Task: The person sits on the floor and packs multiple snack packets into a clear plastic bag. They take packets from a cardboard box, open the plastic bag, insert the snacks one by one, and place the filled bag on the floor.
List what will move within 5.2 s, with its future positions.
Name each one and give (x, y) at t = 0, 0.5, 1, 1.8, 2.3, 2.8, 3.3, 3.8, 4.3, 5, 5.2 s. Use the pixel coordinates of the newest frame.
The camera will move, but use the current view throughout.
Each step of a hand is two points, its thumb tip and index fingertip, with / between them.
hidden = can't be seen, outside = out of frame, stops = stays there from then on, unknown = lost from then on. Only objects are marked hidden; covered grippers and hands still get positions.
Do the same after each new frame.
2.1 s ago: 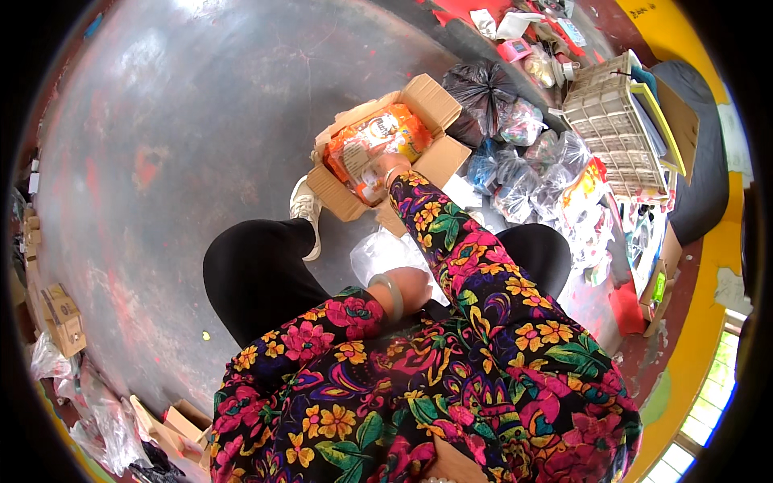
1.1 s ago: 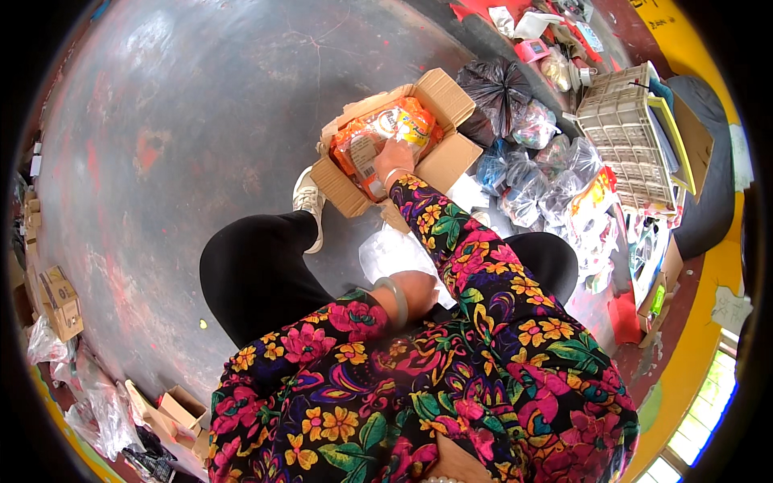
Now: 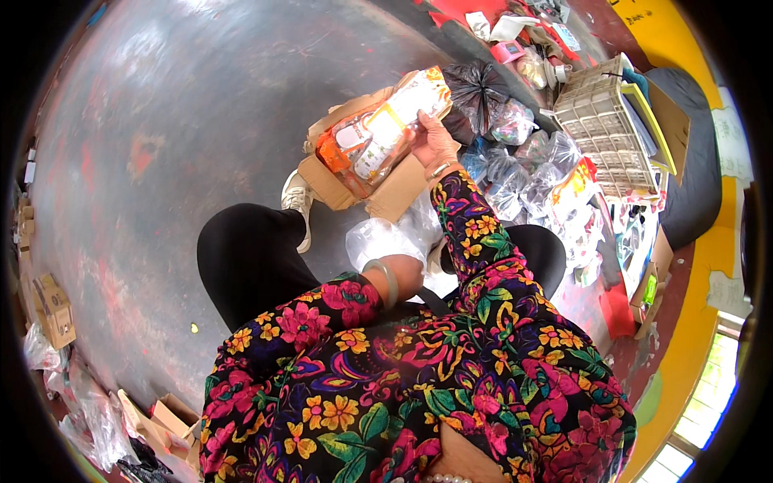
clear plastic bag: (378, 243) (385, 239) (388, 241) (408, 245) (372, 249) (364, 237) (351, 245) (385, 259) (368, 263) (352, 258) (358, 242)
orange and white snack packet: (402, 115) (440, 135) (530, 142) (504, 287) (506, 289) hidden hidden hidden hidden hidden hidden
orange and yellow snack packet: hidden (381, 142) (381, 142) (381, 142) (381, 142) (381, 142) (391, 142) (478, 126) (393, 236) (382, 207) (464, 179)
left hand: (419, 278)/(410, 279) (420, 278)/(409, 276) (418, 274)/(407, 273) (375, 205)/(376, 221) (383, 243)/(372, 250) (397, 265)/(383, 271) (404, 268)/(390, 275) (368, 215)/(373, 231) (345, 199)/(358, 209) (335, 205)/(351, 200) (323, 205)/(341, 197)
right hand: (420, 112)/(419, 109) (448, 146)/(446, 140) (536, 148)/(537, 149) (501, 292)/(500, 293) (548, 201)/(542, 197) (366, 148)/(375, 146) (379, 153)/(393, 154) (442, 159)/(448, 137) (380, 250)/(381, 226) (371, 239)/(363, 219) (419, 201)/(413, 185)

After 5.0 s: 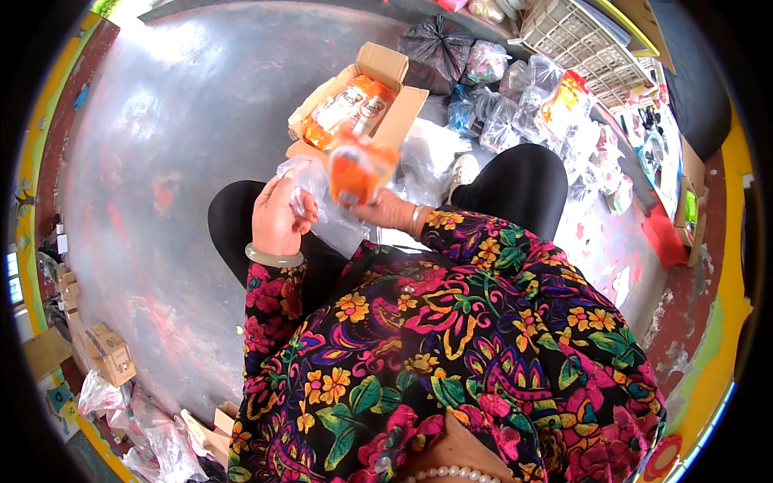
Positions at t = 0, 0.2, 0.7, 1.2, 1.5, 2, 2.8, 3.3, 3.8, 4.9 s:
clear plastic bag: (324, 211) (322, 194) (339, 162) (371, 155) (387, 162) (393, 179) (379, 214) (374, 204) (372, 150) (371, 160)
orange and yellow snack packet: (360, 169) (421, 118) (396, 157) (353, 172) (364, 169) (376, 184) (372, 217) (371, 203) (368, 153) (362, 174)
left hand: (294, 170)/(310, 163) (279, 170)/(298, 162) (313, 144)/(331, 134) (324, 150)/(340, 141) (347, 164)/(359, 159) (339, 170)/(359, 169) (333, 204)/(348, 208) (325, 200)/(332, 193) (328, 158)/(332, 147) (334, 159)/(337, 150)
right hand: (355, 199)/(343, 183) (379, 149)/(371, 137) (358, 201)/(341, 181) (391, 175)/(384, 158) (408, 165)/(405, 162) (414, 182)/(411, 168) (412, 202)/(412, 203) (422, 196)/(422, 195) (407, 144)/(408, 145) (382, 172)/(376, 157)

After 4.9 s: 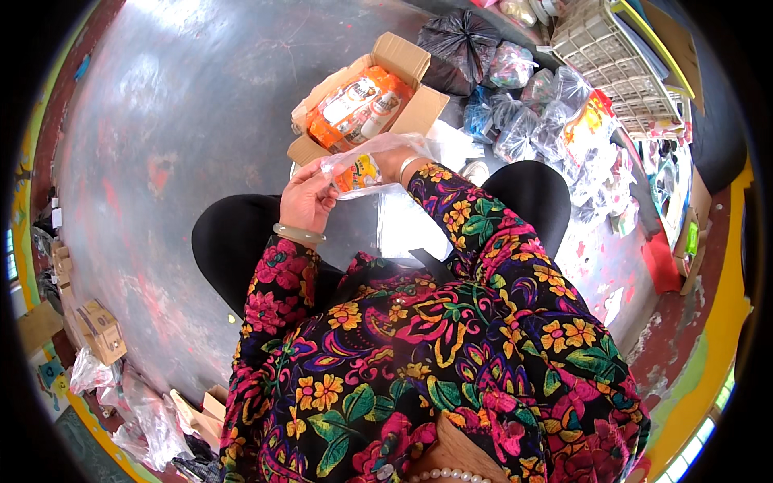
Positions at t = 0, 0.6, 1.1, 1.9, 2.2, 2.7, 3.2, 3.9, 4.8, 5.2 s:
clear plastic bag: (368, 165) (381, 156) (377, 160) (361, 166) (350, 164) (368, 160) (369, 163) (357, 165) (412, 176) (416, 188)
orange and yellow snack packet: (358, 174) (374, 150) (364, 167) (350, 165) (345, 162) (350, 164) (356, 167) (353, 162) (400, 175) (407, 191)
orange snack packet with clear window: (348, 99) (348, 99) (348, 99) (348, 99) (354, 95) (380, 94) (399, 96) (377, 101) (446, 50) (588, 244)
left hand: (326, 169)/(331, 158) (337, 188)/(346, 173) (328, 178)/(337, 170) (382, 190)/(386, 202) (379, 184)/(381, 197) (385, 184)/(388, 198) (397, 190)/(396, 203) (390, 188)/(394, 200) (386, 180)/(388, 189) (383, 174)/(384, 179)
right hand: (379, 175)/(374, 157) (371, 154)/(373, 146) (385, 155)/(383, 154) (362, 107)/(364, 110) (352, 103)/(353, 106) (387, 101)/(387, 96) (395, 117)/(395, 110) (376, 115)/(381, 121) (470, 64)/(463, 55) (579, 263)/(578, 260)

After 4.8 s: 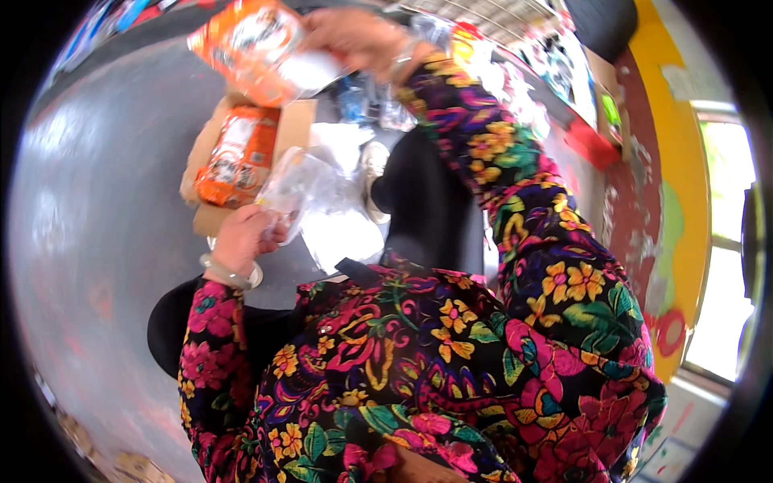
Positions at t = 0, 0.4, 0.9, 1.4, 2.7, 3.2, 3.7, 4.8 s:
clear plastic bag: (296, 191) (308, 199) (300, 193) (270, 201) (242, 218) (250, 209) (256, 198) (258, 202)
orange and yellow snack packet: (284, 196) (300, 207) (291, 202) (260, 214) (237, 222) (239, 220) hidden hidden
orange snack packet with clear window: (263, 51) (511, 166) (468, 205) hidden hidden hidden hidden hidden
orange snack packet with white label: hidden hidden hidden (219, 157) (231, 139) (248, 141) (195, 72) (255, 208)
left hand: (272, 208)/(280, 215) (268, 203)/(273, 207) (245, 201)/(250, 201) (245, 210)/(252, 213) (269, 225)/(280, 227) (273, 220)/(283, 226) (238, 203)/(249, 203) (223, 224)/(233, 207)
right hand: (304, 52)/(295, 47) (512, 189)/(510, 187) (461, 223)/(460, 219) (461, 146)/(454, 149) (235, 151)/(237, 152) (266, 124)/(267, 121) (251, 48)/(252, 45) (291, 170)/(287, 164)

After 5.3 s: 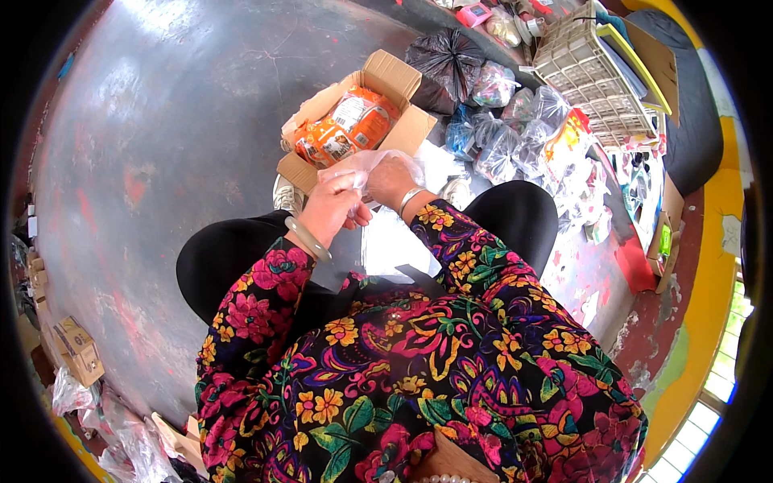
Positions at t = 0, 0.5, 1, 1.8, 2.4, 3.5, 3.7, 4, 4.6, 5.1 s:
clear plastic bag: (377, 173) (380, 174) (365, 179) (348, 190) (378, 184) (395, 188) (389, 186) (382, 189) (386, 191) (374, 189)
orange snack packet with white label: (374, 181) (372, 181) (356, 183) (339, 178) (391, 190) (413, 195) (405, 192) (394, 197) (386, 191) (372, 190)
orange and yellow snack packet: (324, 142) (324, 142) (324, 142) (332, 146) (398, 67) (519, 270) (498, 249) hidden hidden hidden
left hand: (357, 191)/(367, 179) (348, 185)/(358, 170) (350, 193)/(358, 197) (377, 223)/(374, 229) (374, 212)/(370, 219) (362, 200)/(361, 204) (358, 201)/(358, 202) (356, 208)/(348, 212) (390, 216)/(382, 224) (390, 219)/(384, 222)
right hand: (371, 184)/(376, 182) (370, 177)/(375, 176) (377, 182)/(378, 181) (348, 154)/(354, 140) (417, 75)/(412, 70) (515, 281)/(517, 275) (507, 270)/(507, 264) (528, 208)/(528, 208) (372, 127)/(363, 123) (363, 138)/(358, 132)

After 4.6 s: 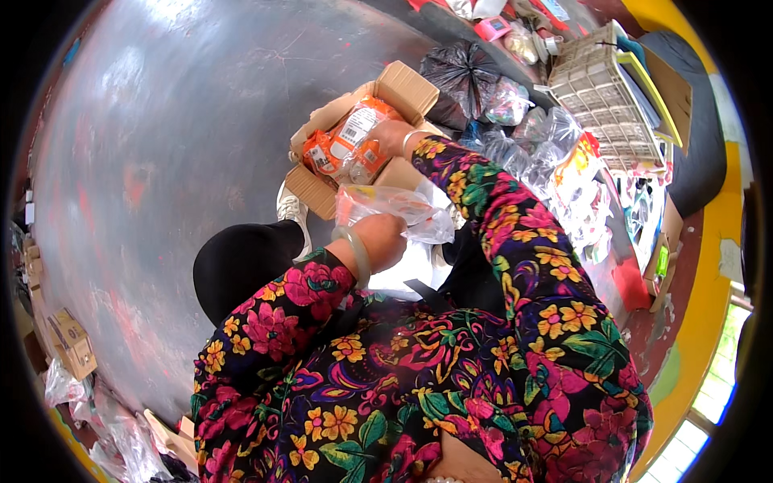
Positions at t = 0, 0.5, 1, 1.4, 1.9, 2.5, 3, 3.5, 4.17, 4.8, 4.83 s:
clear plastic bag: (396, 210) (385, 208) (387, 211) (390, 207) (409, 226) (390, 213) (390, 218) (398, 211) (376, 199) (385, 201) (384, 202)
orange snack packet with white label: (399, 211) (389, 212) (393, 216) (404, 222) (412, 233) hidden hidden hidden hidden hidden hidden
orange snack packet with barcode: (366, 130) (366, 130) (366, 130) (367, 136) (404, 75) (398, 207) (377, 213) (399, 212) (370, 205) (388, 203) (386, 202)
left hand: (400, 235)/(391, 243) (400, 238)/(393, 241) (397, 239)/(392, 241) (397, 234)/(392, 243) (393, 212)/(395, 219) (358, 181)/(364, 181) (371, 192)/(377, 199) (374, 200)/(378, 208) (337, 188)/(344, 198) (350, 189)/(358, 194) (352, 189)/(361, 194)
right hand: (382, 145)/(373, 140) (372, 155)/(367, 149) (379, 157)/(371, 151) (378, 153)/(374, 150) (417, 84)/(411, 78) (405, 212)/(400, 204) (377, 213)/(378, 211) (385, 204)/(382, 200) (372, 192)/(370, 188) (379, 147)/(377, 147) (380, 131)/(378, 133)

